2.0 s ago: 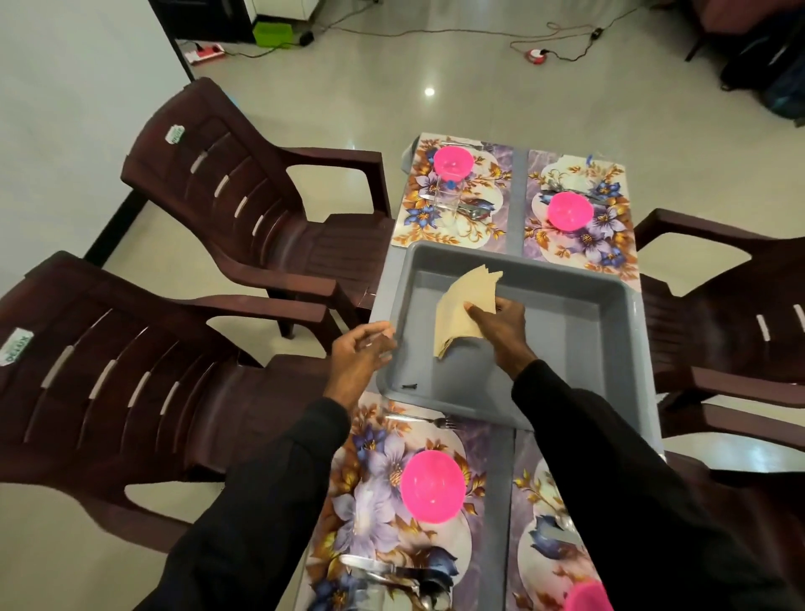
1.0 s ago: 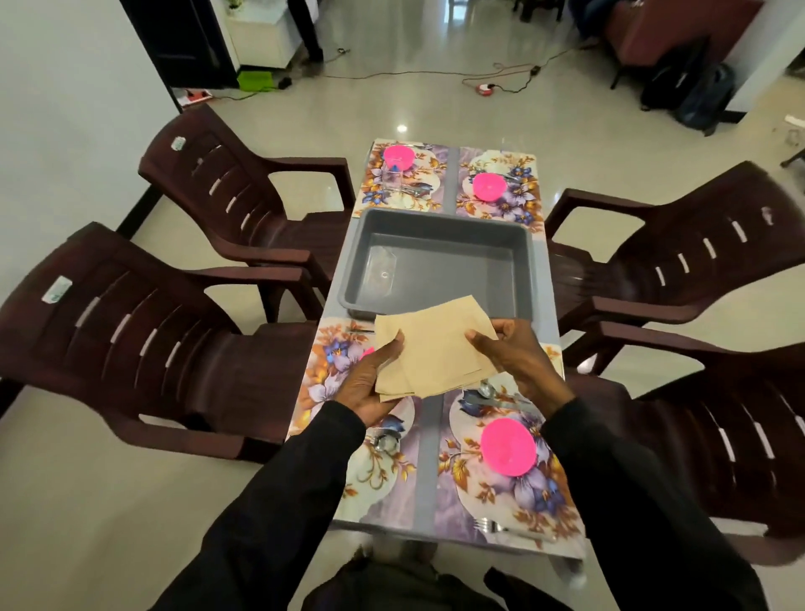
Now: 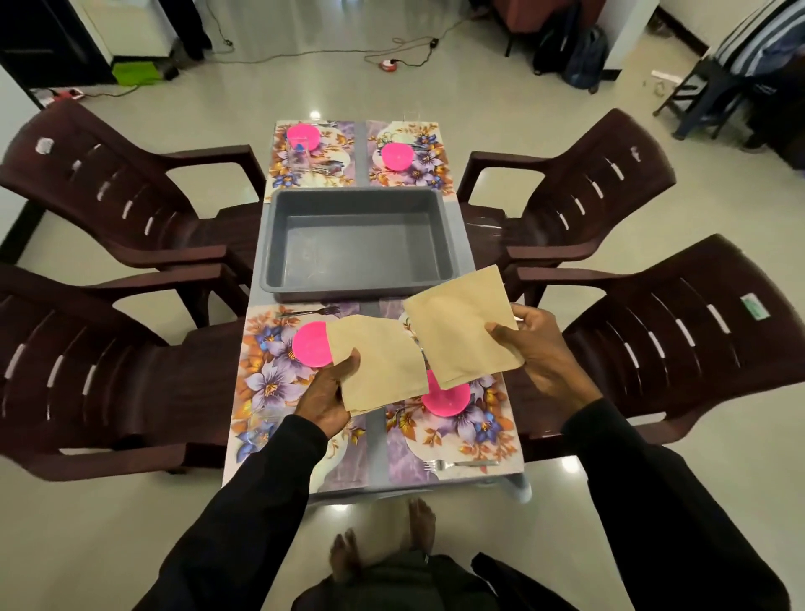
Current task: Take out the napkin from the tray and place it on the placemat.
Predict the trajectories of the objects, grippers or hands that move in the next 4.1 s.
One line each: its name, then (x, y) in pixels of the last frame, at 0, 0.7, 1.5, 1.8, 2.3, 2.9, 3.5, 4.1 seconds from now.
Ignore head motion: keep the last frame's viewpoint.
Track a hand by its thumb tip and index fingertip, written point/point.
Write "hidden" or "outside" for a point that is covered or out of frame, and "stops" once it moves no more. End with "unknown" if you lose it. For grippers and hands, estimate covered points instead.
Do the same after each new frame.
beige paper napkin: (463, 325) (421, 353) (453, 360) (496, 312) (518, 302) (466, 307) (461, 305) (450, 303)
beige paper napkin: (377, 362) (397, 380) (403, 374) (402, 343) (396, 337) (394, 346) (387, 345) (385, 349)
left hand: (361, 359)/(370, 349) (411, 364)/(406, 351) (406, 368)/(410, 358) (391, 343)/(391, 334) (388, 336)/(386, 330) (387, 345)/(384, 338) (379, 341)/(374, 340) (376, 347)/(373, 341)
right hand: (487, 327)/(487, 312) (446, 342)/(441, 316) (459, 347)/(459, 344) (506, 300)/(502, 293) (525, 288)/(518, 287) (474, 298)/(464, 302) (459, 302)/(456, 298) (456, 309)/(452, 300)

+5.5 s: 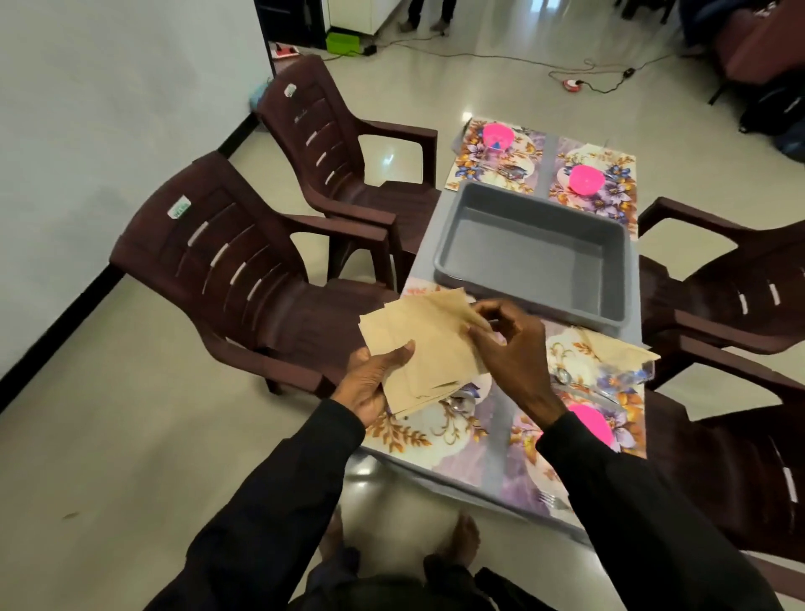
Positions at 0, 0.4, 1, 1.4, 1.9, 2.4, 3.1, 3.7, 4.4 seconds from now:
beige paper napkin: (434, 338) (344, 320) (337, 280) (336, 268) (301, 258) (292, 271) (384, 316) (414, 444) (393, 437)
beige paper napkin: (400, 365) (330, 351) (307, 321) (317, 309) (292, 292) (288, 290) (339, 302) (320, 329) (278, 336)
left hand: (415, 352)/(411, 343) (341, 341)/(344, 323) (320, 296)/(329, 280) (318, 275)/(331, 272) (310, 255)/(326, 254) (305, 278)/(321, 271) (338, 301)/(353, 293) (316, 327)/(327, 315) (277, 332)/(289, 323)
right hand: (466, 324)/(468, 310) (368, 361)/(373, 324) (382, 288)/(394, 271) (380, 277)/(364, 270) (351, 302)/(332, 282) (325, 290)/(337, 286) (413, 319)/(418, 313) (417, 462)/(427, 459) (395, 446)/(405, 461)

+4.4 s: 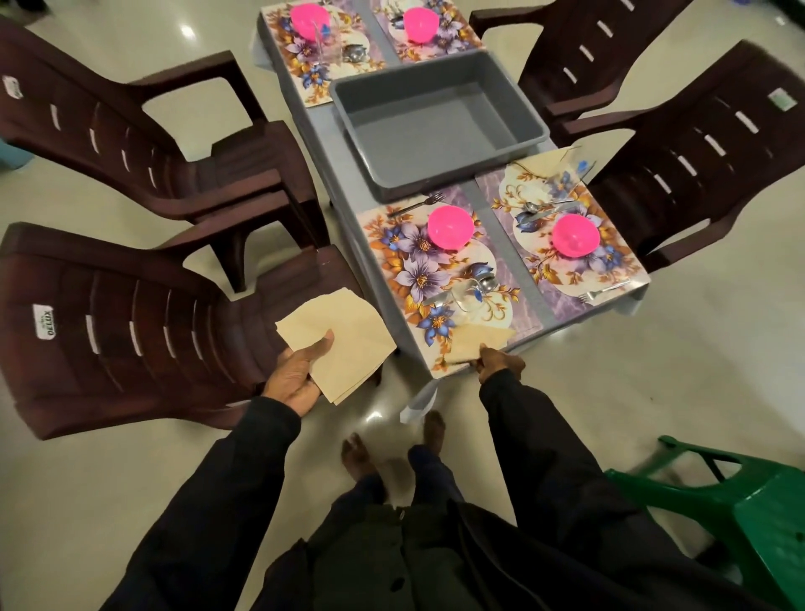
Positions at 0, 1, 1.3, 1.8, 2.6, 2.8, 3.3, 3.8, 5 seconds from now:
beige paper napkin: (338, 343) (333, 355) (328, 365) (264, 380) outside outside outside outside outside
left hand: (337, 340)/(335, 325) (331, 353)/(323, 336) (326, 362)/(317, 342) (254, 378)/(251, 358) outside outside outside outside outside
right hand: (476, 349)/(487, 354) (471, 352)/(479, 348) (470, 353)/(478, 344) (411, 362)/(413, 353) outside outside outside outside outside

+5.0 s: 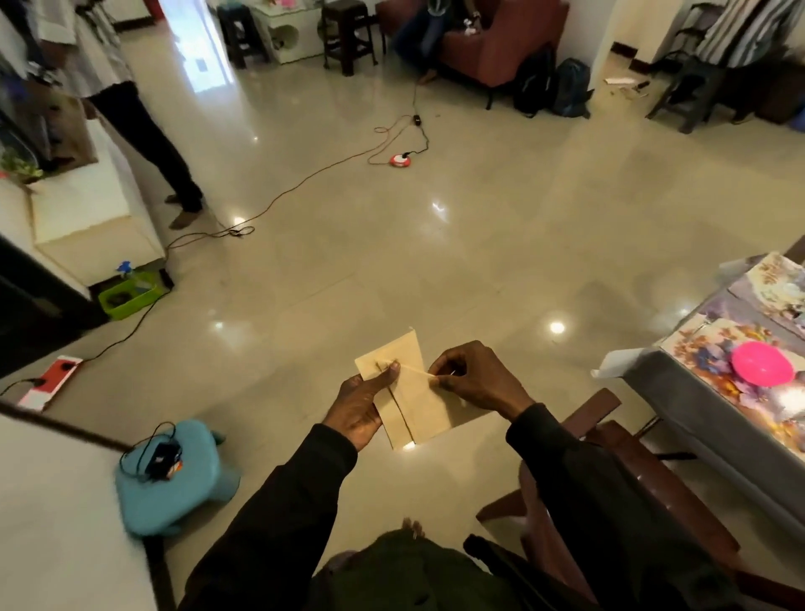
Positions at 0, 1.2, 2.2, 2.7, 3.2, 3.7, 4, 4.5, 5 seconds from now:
beige paper napkin: (430, 401) (579, 255) (791, 365) outside outside outside outside outside outside
beige paper napkin: (386, 397) (575, 214) (781, 253) outside outside outside outside outside outside
left hand: (399, 372)/(398, 368) (584, 207)/(586, 218) (799, 240)/(798, 258) outside outside outside outside outside outside
right hand: (433, 379)/(431, 377) (591, 229)/(595, 231) outside outside outside outside outside outside outside

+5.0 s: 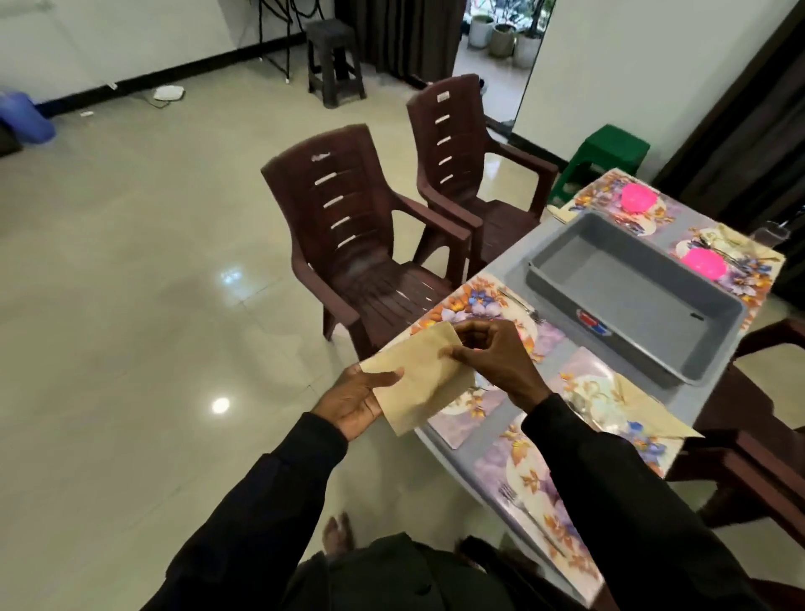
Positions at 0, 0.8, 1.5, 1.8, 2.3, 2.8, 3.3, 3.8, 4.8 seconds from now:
beige paper napkin: (419, 375) (320, 275) (357, 208) (365, 196) (359, 155) (336, 180) (340, 264) (385, 332) (386, 324)
left hand: (403, 376)/(408, 357) (333, 303)/(346, 301) (369, 226)/(385, 243) (366, 229)/(392, 227) (385, 209)/(404, 210) (386, 237)/(399, 238) (373, 291)/(390, 293) (371, 266)/(381, 270) (355, 207)/(366, 214)
right hand: (446, 350)/(448, 335) (369, 304)/(371, 285) (381, 265)/(367, 239) (422, 245)/(421, 243) (422, 228)/(430, 231) (394, 249)/(395, 244) (363, 318)/(365, 322) (386, 367)/(388, 372) (395, 366)/(393, 381)

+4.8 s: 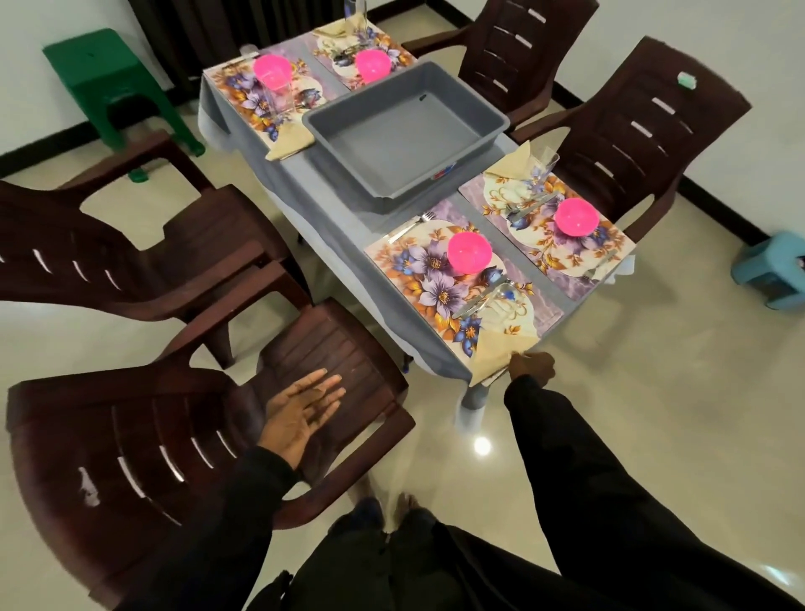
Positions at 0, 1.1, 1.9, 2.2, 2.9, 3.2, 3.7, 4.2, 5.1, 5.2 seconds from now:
beige paper napkin: (497, 353) (393, 533) hidden hidden hidden hidden hidden hidden hidden hidden
left hand: (324, 389)/(326, 374) outside outside outside outside outside outside outside outside outside
right hand: (509, 355)/(520, 358) outside outside outside outside outside outside outside outside outside

